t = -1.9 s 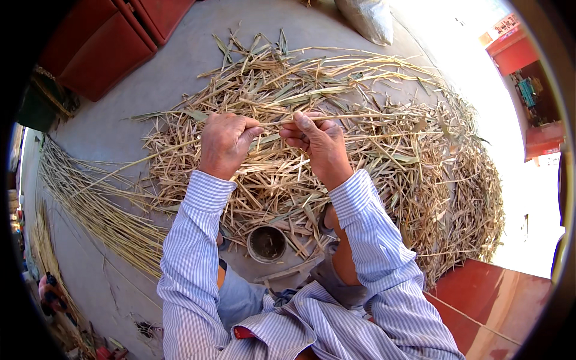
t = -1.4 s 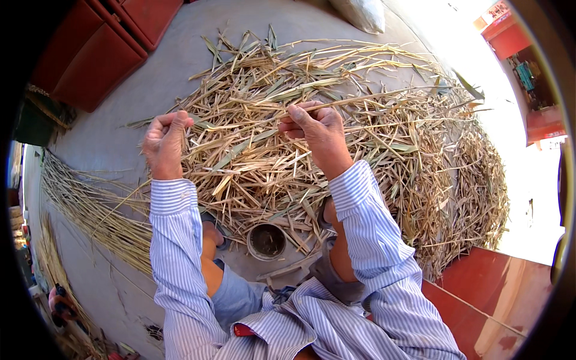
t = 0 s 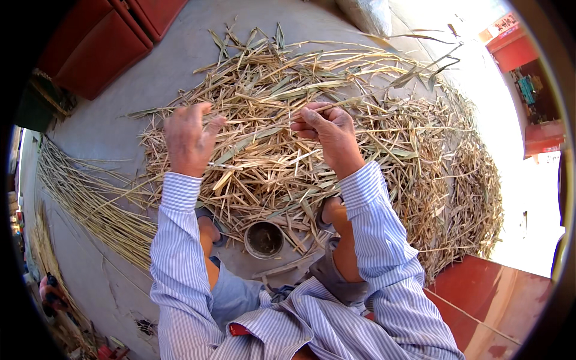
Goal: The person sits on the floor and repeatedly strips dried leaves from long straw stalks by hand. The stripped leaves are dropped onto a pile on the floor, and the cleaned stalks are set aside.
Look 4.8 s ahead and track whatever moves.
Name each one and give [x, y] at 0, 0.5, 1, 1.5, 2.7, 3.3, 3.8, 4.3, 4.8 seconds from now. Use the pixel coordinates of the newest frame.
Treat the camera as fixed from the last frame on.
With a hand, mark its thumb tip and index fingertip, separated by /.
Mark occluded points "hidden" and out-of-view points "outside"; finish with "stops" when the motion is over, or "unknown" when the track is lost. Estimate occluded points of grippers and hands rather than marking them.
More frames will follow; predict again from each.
long thin straw stalk: [261, 122] [268, 119] [278, 124] [276, 126] [280, 141] [280, 142] [272, 142] [277, 144] [266, 143]
broad dried leaf: hidden [377, 92] [377, 92] [368, 57] [324, 81] [247, 72] hidden hidden hidden
left hand: [225, 116]/[209, 109] [260, 124]/[253, 118] [272, 119]/[263, 117] [292, 130]/[283, 122] [308, 138]/[302, 140] [254, 106]/[247, 106] [280, 144]/[274, 141] [284, 145]/[276, 142] [270, 144]/[262, 140]
right hand: [307, 107]/[303, 110] [323, 99]/[317, 104] [320, 103]/[314, 111] [326, 101]/[319, 107] [342, 111]/[335, 113] [345, 112]/[335, 113] [343, 107]/[335, 110] [320, 126]/[325, 122] [425, 119]/[423, 118]

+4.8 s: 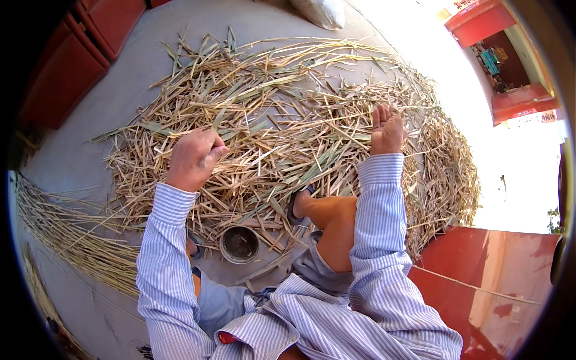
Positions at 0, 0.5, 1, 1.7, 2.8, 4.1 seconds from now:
long thin straw stalk: [220, 149] [160, 188] [135, 222] [100, 302] hidden hidden
left hand: [224, 149]/[216, 147] [220, 154]/[209, 149] [199, 194]/[188, 194] [211, 291]/[202, 290] [183, 252]/[179, 251] [239, 225]/[239, 222]
right hand: [381, 102]/[379, 101] [265, 118]/[263, 117] [378, 105]/[373, 104] [407, 127]/[403, 127] [200, 207]/[200, 209] [276, 108]/[274, 109]

